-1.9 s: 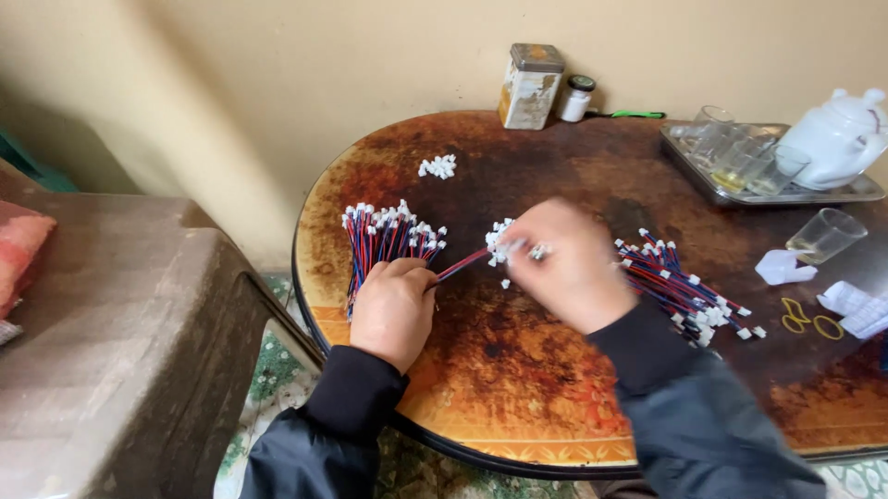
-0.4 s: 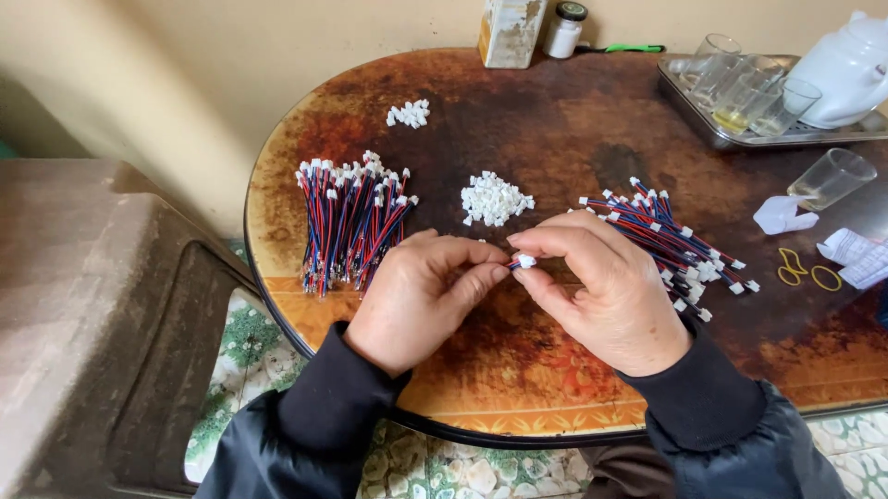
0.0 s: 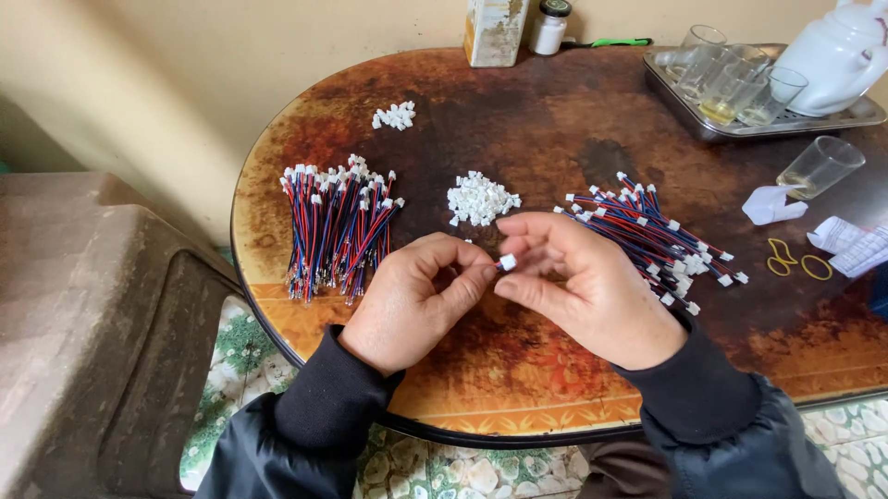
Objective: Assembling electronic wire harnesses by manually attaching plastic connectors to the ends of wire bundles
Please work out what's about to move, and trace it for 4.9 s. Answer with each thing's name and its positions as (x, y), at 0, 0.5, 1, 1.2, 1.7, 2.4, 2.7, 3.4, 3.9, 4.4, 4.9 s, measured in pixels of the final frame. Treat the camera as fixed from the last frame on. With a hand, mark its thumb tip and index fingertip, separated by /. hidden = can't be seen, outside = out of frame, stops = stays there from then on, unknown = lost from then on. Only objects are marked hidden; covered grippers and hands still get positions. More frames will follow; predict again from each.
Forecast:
red, blue and black wire harness: (497, 266) (496, 252) (479, 276) (485, 261) (481, 257) (514, 269) (521, 275) (481, 283) stops
small white plastic connector: (468, 241) (468, 241) (468, 241) (468, 241) (468, 241) hidden hidden (461, 265) (469, 276) stops
left hand: (490, 271)/(488, 278) (445, 267)/(444, 278) (472, 275)/(472, 282) (452, 259)/(460, 257) (467, 264)/(469, 269) (466, 238)/(473, 225) (463, 239)/(460, 241) (454, 258)/(463, 253) (465, 272)/(471, 272) (465, 274)/(474, 276) (469, 275)/(473, 280)
right hand: (501, 290)/(498, 231) (550, 234)/(555, 206) (484, 277)/(490, 284) (501, 258)/(494, 271) (495, 254)/(487, 262) (522, 253)/(519, 265) (529, 260)/(526, 271) (492, 269)/(488, 278) (484, 272)/(482, 278) (488, 273)/(489, 281) (491, 275)/(491, 283)

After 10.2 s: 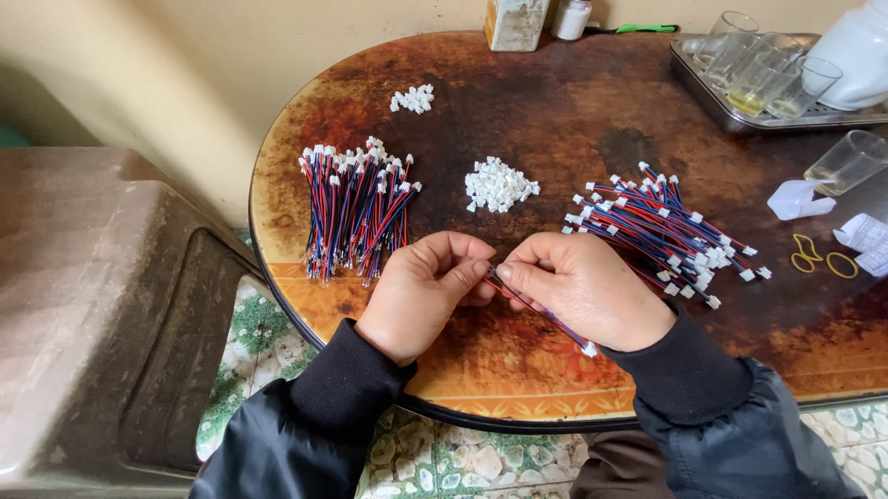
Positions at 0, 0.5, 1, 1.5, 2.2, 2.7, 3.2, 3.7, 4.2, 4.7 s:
red, blue and black wire harness: (534, 305) (496, 276) (497, 274) (499, 277) (493, 271) (495, 272) (495, 271) (494, 275) (493, 276) (486, 260)
small white plastic connector: (491, 269) (488, 266) (490, 266) (487, 263) (487, 263) (485, 258) (486, 258) (485, 261) (485, 264) (476, 254)
left hand: (485, 260)/(492, 256) (480, 256)/(492, 251) (482, 258)/(491, 251) (479, 254)/(489, 251) (481, 256)/(488, 250) (477, 252)/(487, 249) (477, 252)/(487, 247) (477, 255)/(486, 253) (478, 258)/(490, 256) (467, 248)/(476, 246)
right hand: (500, 271)/(500, 282) (503, 268)/(505, 276) (507, 269)/(508, 277) (504, 270)/(504, 280) (497, 268)/(499, 277) (498, 266)/(498, 279) (498, 268)/(499, 276) (497, 270)/(496, 278) (497, 268)/(495, 276) (494, 262)/(491, 264)

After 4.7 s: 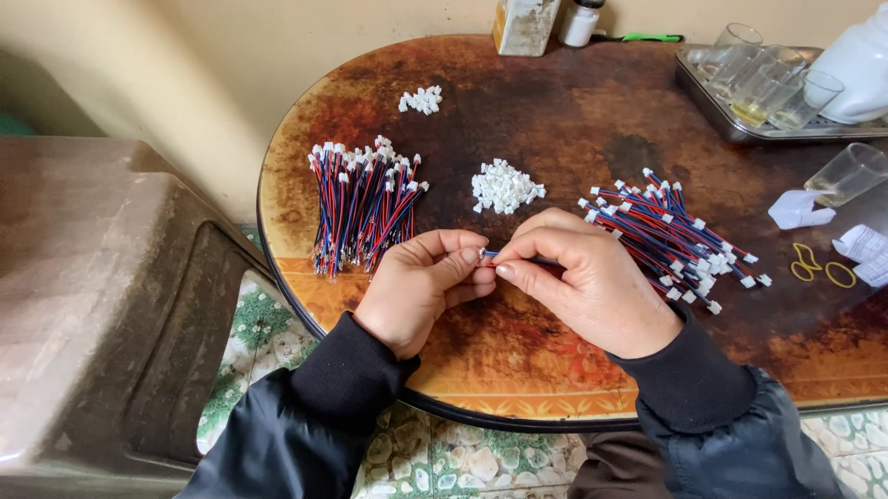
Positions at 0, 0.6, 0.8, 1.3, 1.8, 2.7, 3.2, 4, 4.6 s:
red, blue and black wire harness: (494, 259) (498, 256) (495, 255) hidden hidden (508, 198) stops
red, blue and black wire harness: hidden hidden hidden hidden (418, 199) (490, 237) (518, 263) (489, 257) (493, 254)
left hand: (474, 248)/(483, 245) (478, 250)/(485, 248) (479, 250)/(488, 248) (404, 196)/(396, 164) (414, 244)/(395, 215) (462, 292)/(446, 194) (513, 273)/(520, 269) (469, 259)/(470, 270) (474, 257)/(475, 261)
right hand: (502, 261)/(500, 264) (512, 253)/(516, 266) (507, 255)/(509, 269) (507, 219)/(506, 216) (430, 190)/(414, 170) (540, 236)/(532, 164) (535, 273)/(517, 194) (504, 252)/(503, 229) (509, 257)/(510, 266)

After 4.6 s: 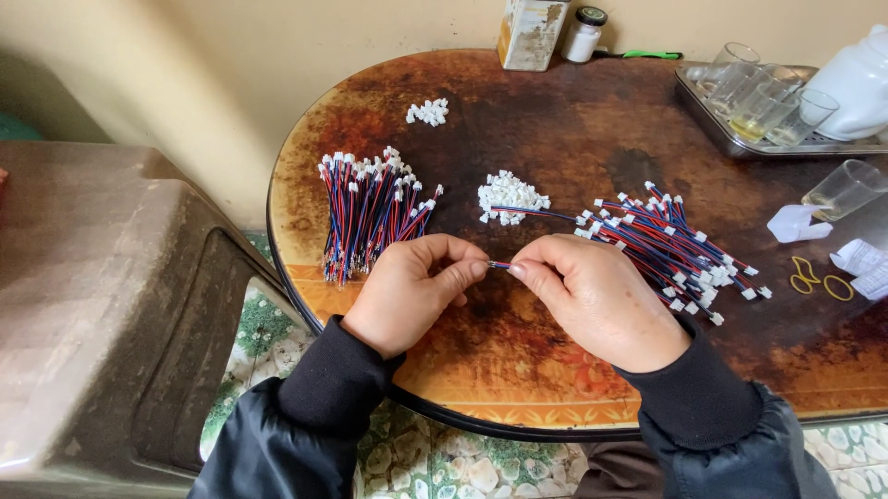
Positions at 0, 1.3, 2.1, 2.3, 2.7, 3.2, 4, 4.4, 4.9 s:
red, blue and black wire harness: (534, 213) (555, 215) hidden hidden hidden hidden hidden hidden hidden
red, blue and black wire harness: (502, 265) (629, 227) (656, 233) (649, 250) (636, 230) (631, 235) hidden hidden (520, 275)
left hand: (484, 267)/(484, 271) (526, 222)/(528, 210) (621, 212)/(615, 210) (580, 194)/(590, 183) (547, 195)/(537, 202) (528, 197)/(530, 195) (457, 214)/(455, 201) (449, 223)/(432, 199) (490, 258)/(497, 244)
right hand: (519, 267)/(519, 276) (645, 225)/(637, 239) (661, 228)/(656, 238) (655, 229)/(644, 233) (646, 227)/(639, 223) (639, 229)/(636, 232) (553, 254)/(540, 230) (567, 233)/(553, 225) (531, 269)/(525, 263)

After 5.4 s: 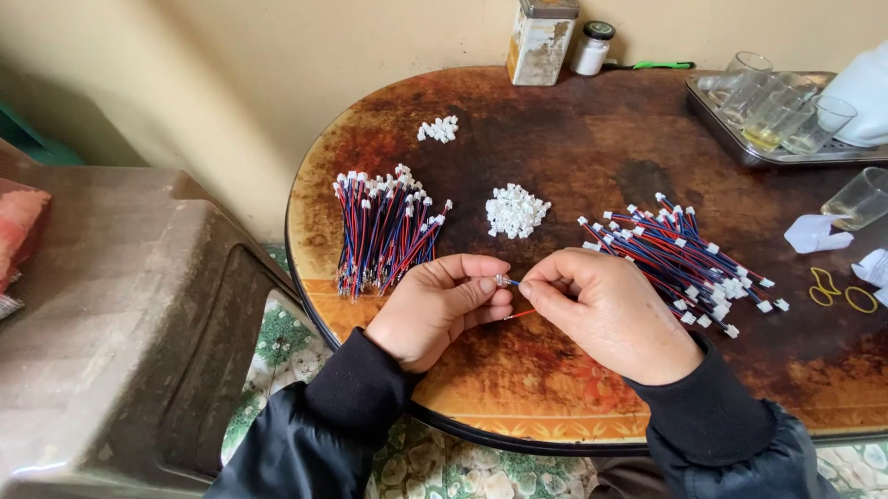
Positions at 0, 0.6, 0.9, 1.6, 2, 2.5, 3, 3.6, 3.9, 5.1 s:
left hand: (496, 281)/(504, 271) (497, 282)/(504, 273) (502, 284)/(509, 281) (503, 286)/(506, 290) (507, 286)/(508, 291) (499, 282)/(504, 287) (502, 283)/(504, 289) (488, 274)/(496, 274) (493, 279)/(501, 275) (495, 284)/(504, 279)

